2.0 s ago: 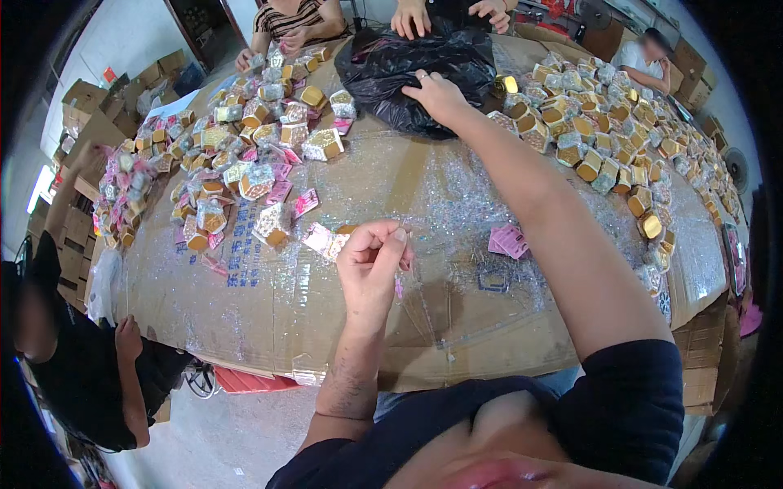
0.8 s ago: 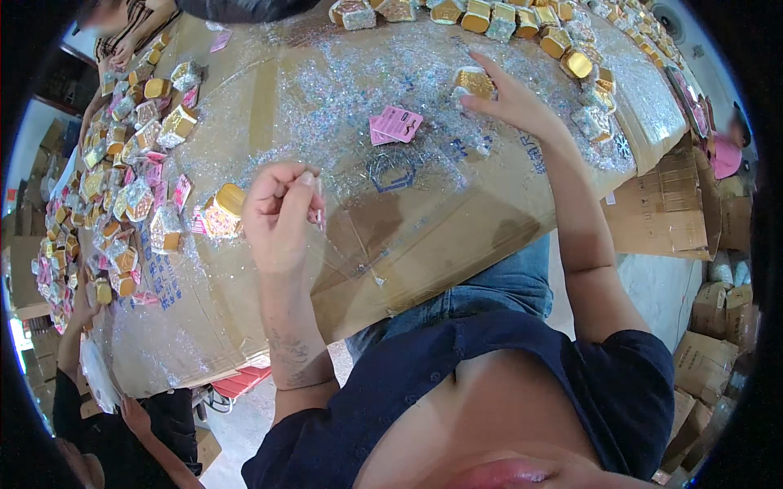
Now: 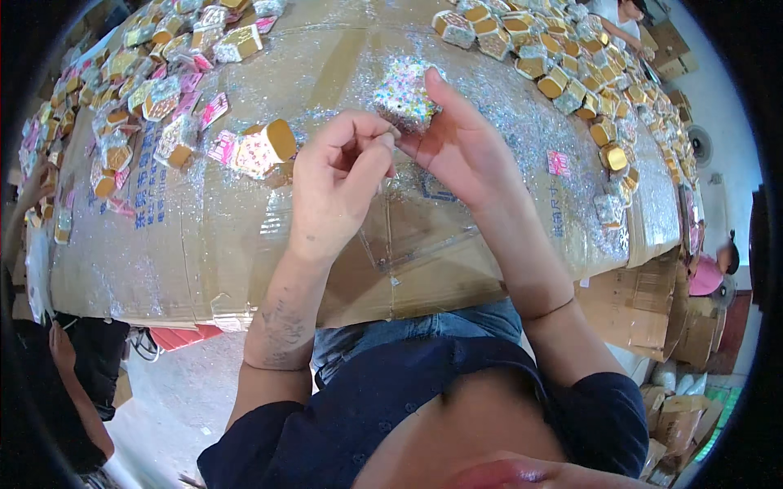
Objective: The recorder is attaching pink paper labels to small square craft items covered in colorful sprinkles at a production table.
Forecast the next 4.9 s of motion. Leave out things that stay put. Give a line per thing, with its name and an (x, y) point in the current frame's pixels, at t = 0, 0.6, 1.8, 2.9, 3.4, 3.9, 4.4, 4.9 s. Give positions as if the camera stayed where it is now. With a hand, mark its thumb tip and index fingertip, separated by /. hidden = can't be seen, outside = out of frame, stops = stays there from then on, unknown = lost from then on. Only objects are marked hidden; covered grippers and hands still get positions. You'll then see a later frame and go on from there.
sprinkle-roofed gingerbread house ornament: (407, 93) (383, 96) (394, 95) (411, 84) (423, 79) (439, 75) (457, 86) (470, 82)
pink paper label: (382, 196) (381, 205) (383, 211) (383, 213) (380, 206) (379, 200) (387, 192) hidden
right hand: (435, 78)/(411, 78) (432, 78)/(413, 63) (430, 89)/(429, 51) (419, 113)/(444, 39) (412, 118)/(426, 37) (415, 131)/(417, 39) (402, 129)/(444, 44) (401, 111)/(460, 55)

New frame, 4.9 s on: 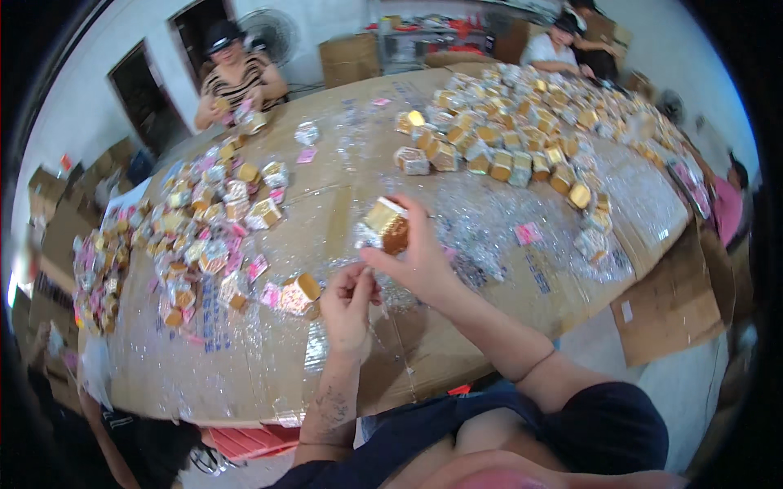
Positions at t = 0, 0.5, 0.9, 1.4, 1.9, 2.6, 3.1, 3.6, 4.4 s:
sprinkle-roofed gingerbread house ornament: (384, 227) (386, 235) (384, 234) (355, 229) (305, 241) hidden hidden hidden hidden
left hand: (372, 273)/(378, 268) (363, 279)/(358, 268) (361, 274)/(361, 272) (344, 273)/(328, 269) (299, 265)/(288, 263) (359, 259)/(369, 258) (380, 270)/(378, 271) (384, 271)/(382, 272) (398, 278)/(393, 273)
right hand: (369, 252)/(395, 199) (365, 261)/(401, 207) (365, 261)/(396, 203) (344, 254)/(350, 206) (284, 241)/(299, 212) (340, 198)/(342, 187) (433, 270)/(431, 261) (467, 253)/(457, 246) (467, 255)/(448, 247)

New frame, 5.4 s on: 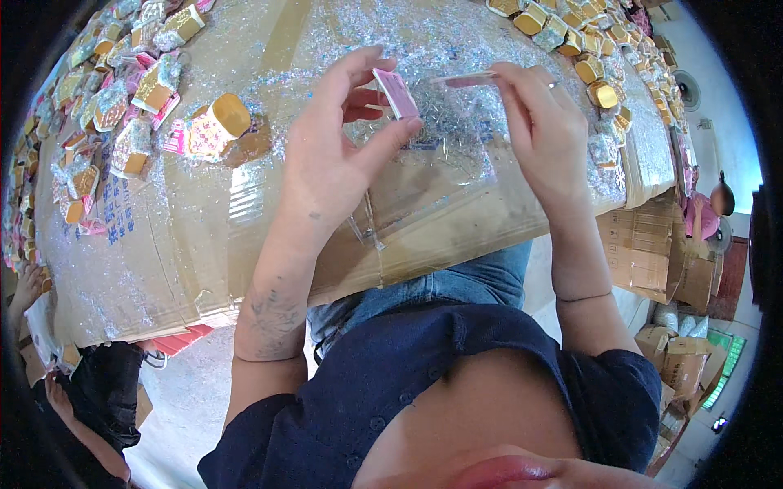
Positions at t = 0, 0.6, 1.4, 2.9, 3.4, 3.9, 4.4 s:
pink paper label: (396, 94) (403, 115) (437, 123) (423, 148) (401, 190) (415, 191) (409, 179)
pink paper label: (469, 81) (474, 101) hidden (442, 99) stops
left hand: (415, 120)/(386, 60) (407, 148)/(404, 82) (418, 115)/(407, 63) (392, 115)/(402, 97) (392, 146)/(402, 142) (392, 148)/(403, 142) (394, 134)/(399, 132)
right hand: (502, 90)/(496, 73) (501, 97)/(498, 84) (441, 95)/(433, 84) (447, 133)/(456, 117) (434, 161)/(428, 122) (428, 157)/(434, 133) (420, 155)/(430, 126)

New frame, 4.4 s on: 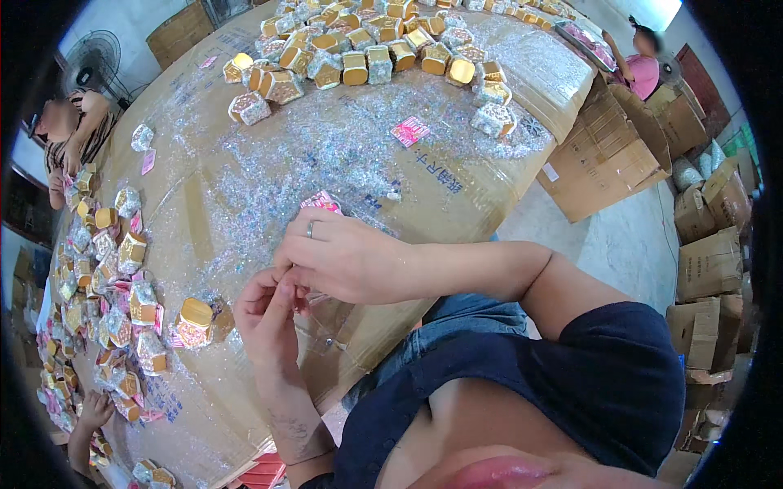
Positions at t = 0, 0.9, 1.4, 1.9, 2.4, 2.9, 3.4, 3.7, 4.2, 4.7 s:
sprinkle-roofed gingerbread house ornament: (493, 120) (446, 67) (227, 246) (218, 261) (231, 253) (241, 245) (246, 248) (244, 248) stops
pink paper label: (309, 304) (296, 293) (267, 324) hidden hidden hidden hidden hidden hidden (297, 316)
left hand: (281, 282)/(287, 274) (258, 281)/(262, 271) (246, 299)/(236, 301) (239, 301)/(229, 302) (249, 297)/(232, 298) (254, 293)/(233, 295) (255, 292)/(235, 295) (255, 293)/(236, 296) (255, 291)/(254, 283) (250, 284)/(262, 278)
right hand: (300, 287)/(287, 269) (439, 86)/(469, 61) (265, 272)/(233, 169) (260, 285)/(226, 180) (269, 279)/(243, 172) (287, 262)/(250, 173) (276, 272)/(260, 175) (281, 273)/(253, 176) (285, 267)/(245, 181) (287, 263)/(237, 192)

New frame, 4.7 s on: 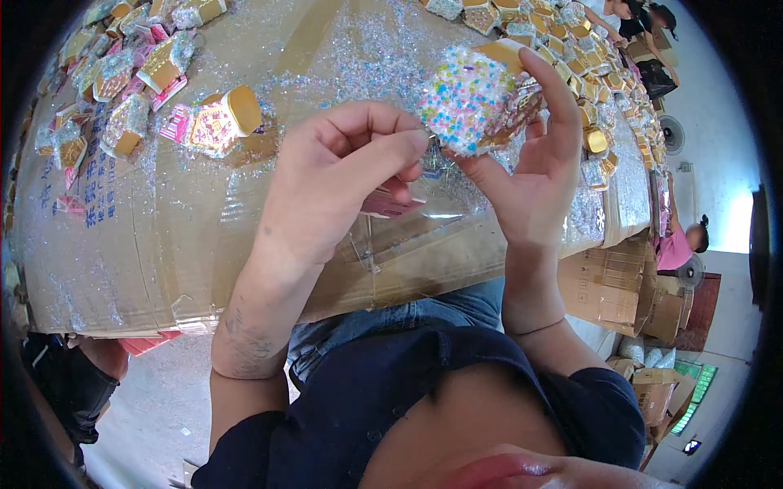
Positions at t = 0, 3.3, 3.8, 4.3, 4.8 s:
sprinkle-roofed gingerbread house ornament: (480, 98) (123, 185) stops
pink paper label: (391, 205) (149, 230) stops
clear plastic sheet: (426, 193) (426, 193) (426, 193) (426, 193) (400, 174)
left hand: (418, 132)/(419, 137) (229, 43)/(207, 17) (233, 49)/(226, 26) (312, 101)/(290, 107) (309, 126)/(291, 138)

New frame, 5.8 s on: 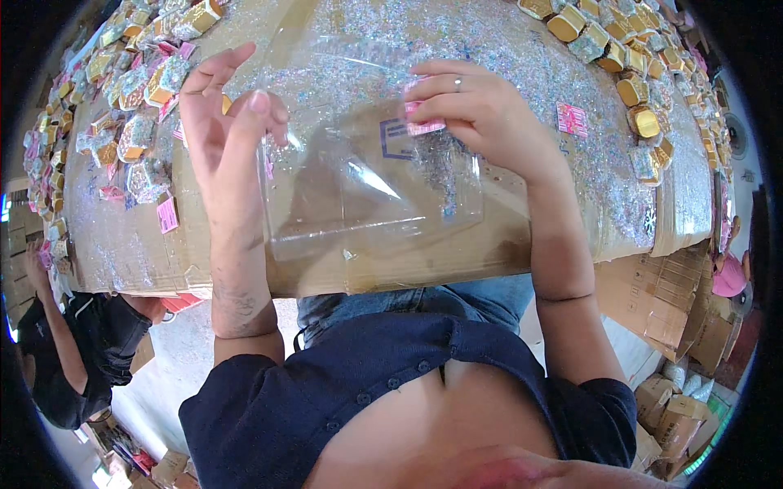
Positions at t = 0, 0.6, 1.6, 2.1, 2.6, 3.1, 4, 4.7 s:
pink paper label: (423, 117) (429, 79) (344, 118) (346, 108) (320, 109) (378, 161) hidden hidden
clear plastic sheet: (367, 153) (415, 168) (415, 168) (415, 168) (415, 168) (415, 168) hidden hidden
left hand: (263, 94)/(234, 56) (309, 95)/(279, 57) (309, 106)/(326, 117) (325, 133)/(341, 97) (363, 138)/(378, 135) (369, 158)/(366, 151) (347, 152)/(346, 126) (342, 128)/(346, 118)
right hand: (435, 118)/(412, 115) (452, 91)/(429, 77) (481, 109)/(478, 86) (487, 90)/(487, 83) (480, 75)/(470, 71) (397, 145)/(389, 137) (347, 149)/(357, 165) (350, 132)/(349, 147)

